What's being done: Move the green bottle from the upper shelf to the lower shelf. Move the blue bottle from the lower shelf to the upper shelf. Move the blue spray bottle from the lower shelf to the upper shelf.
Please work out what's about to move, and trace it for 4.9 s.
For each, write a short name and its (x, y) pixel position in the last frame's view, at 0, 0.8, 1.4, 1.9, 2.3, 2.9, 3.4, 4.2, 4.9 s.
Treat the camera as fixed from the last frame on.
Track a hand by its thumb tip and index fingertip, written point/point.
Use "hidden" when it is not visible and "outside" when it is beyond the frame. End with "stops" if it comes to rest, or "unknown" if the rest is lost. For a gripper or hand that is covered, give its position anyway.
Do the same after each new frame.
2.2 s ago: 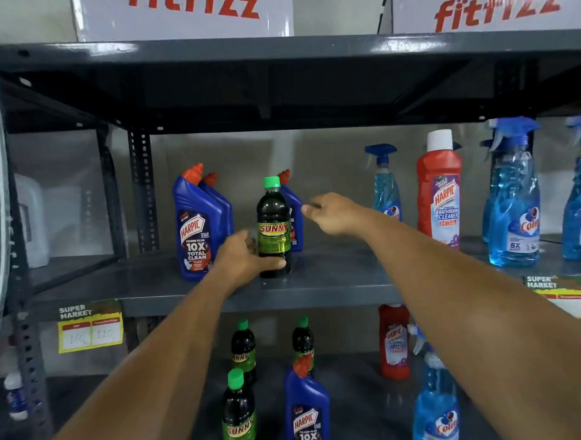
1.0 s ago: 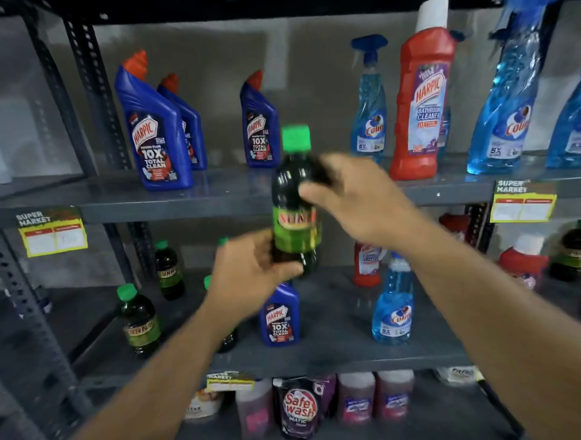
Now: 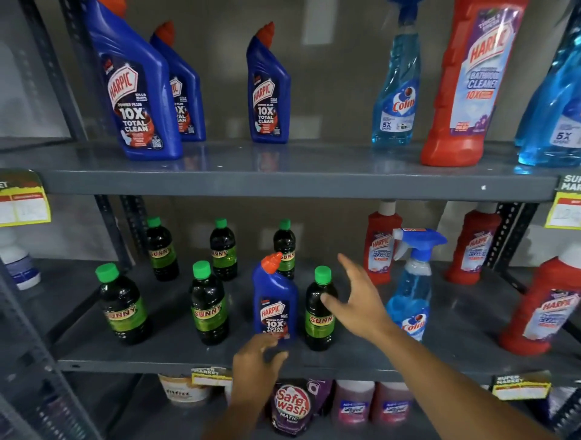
dark Sunny bottle with green cap and label: (320, 310) (320, 310) (320, 310) (320, 310) (320, 310) (309, 308) (279, 307) stops
blue Harpic toilet cleaner bottle: (274, 301) (272, 298) (261, 30) (259, 84) stops
blue Colin spray bottle: (411, 290) (411, 290) (411, 290) (411, 290) (411, 290) (411, 290) (411, 290) (416, 298) (434, 321)
left hand: (287, 357)/(277, 341) (260, 344)/(263, 324) (241, 150)/(251, 115) (244, 148)/(250, 128) (258, 229)/(237, 185) (309, 346)/(303, 324) (277, 344)/(267, 327) (393, 343)/(390, 320) (407, 362)/(393, 345)
right hand: (322, 292)/(337, 254) (277, 294)/(280, 274) outside (274, 45)/(272, 30) (295, 134)/(292, 122) (302, 284)/(305, 265) (273, 284)/(280, 260) (412, 277)/(413, 263) (432, 304)/(431, 283)

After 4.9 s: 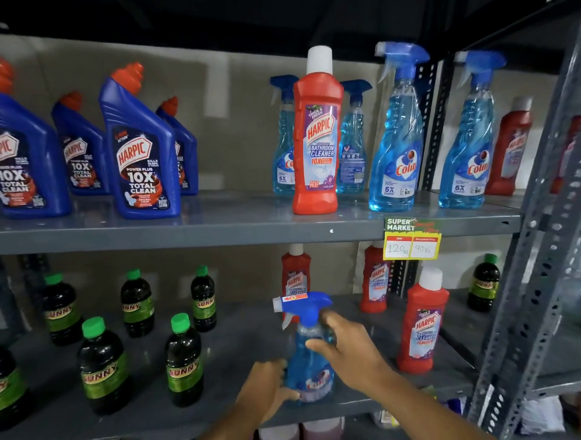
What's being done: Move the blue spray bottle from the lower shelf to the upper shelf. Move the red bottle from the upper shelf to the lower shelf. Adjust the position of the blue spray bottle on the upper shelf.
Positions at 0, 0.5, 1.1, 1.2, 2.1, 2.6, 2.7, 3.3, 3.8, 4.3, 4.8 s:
blue Colin spray bottle: (309, 352) (261, 128) (248, 134) (248, 131) (248, 131) (248, 131) (248, 131) (248, 131) (248, 131) (248, 131) (262, 137)
red Harpic bathroom cleaner bottle: (317, 136) (317, 136) (317, 136) (317, 136) (322, 138) (326, 287) (318, 321) (314, 334) stops
left hand: (301, 397)/(292, 382) (243, 210)/(248, 182) (234, 191)/(217, 162) (256, 188)/(237, 152) (328, 211)/(307, 190) (326, 378)/(315, 338) (320, 399)/(310, 361) (314, 389)/(303, 363) (299, 374)/(282, 338) (247, 200)/(222, 158) (258, 205)/(243, 169)
right hand: (308, 335)/(309, 316) (254, 66)/(255, 52) (240, 83)/(253, 80) (284, 46)/(291, 47) (315, 61)/(322, 76) (315, 228)/(335, 222) (308, 274)/(328, 265) (309, 297)/(319, 281) (318, 291)/(327, 269) (297, 137)/(304, 122) (267, 113)/(276, 112)

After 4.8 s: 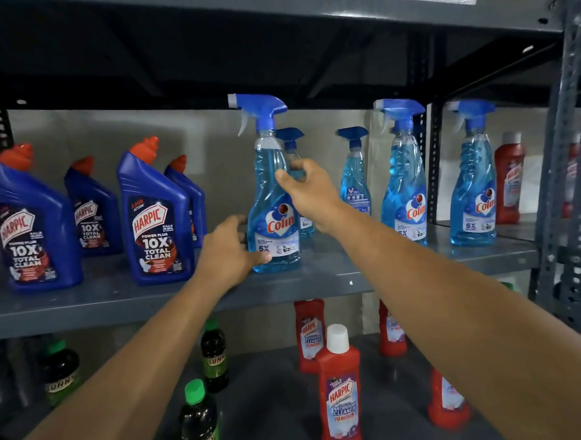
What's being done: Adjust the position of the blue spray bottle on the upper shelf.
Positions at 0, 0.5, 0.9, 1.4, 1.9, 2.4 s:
dark Sunny bottle with green cap and label: (199, 421) (199, 421) (199, 421) (199, 421) (199, 421) (195, 439)
blue Colin spray bottle: (272, 192) (310, 189) stops
left hand: (273, 260)/(255, 224) (308, 253)/(290, 224) (311, 299)/(302, 272) outside/(343, 420) outside outside
right hand: (278, 171)/(285, 168) (320, 169)/(322, 165) (351, 193)/(351, 184) outside/(330, 425) outside outside/(212, 439)

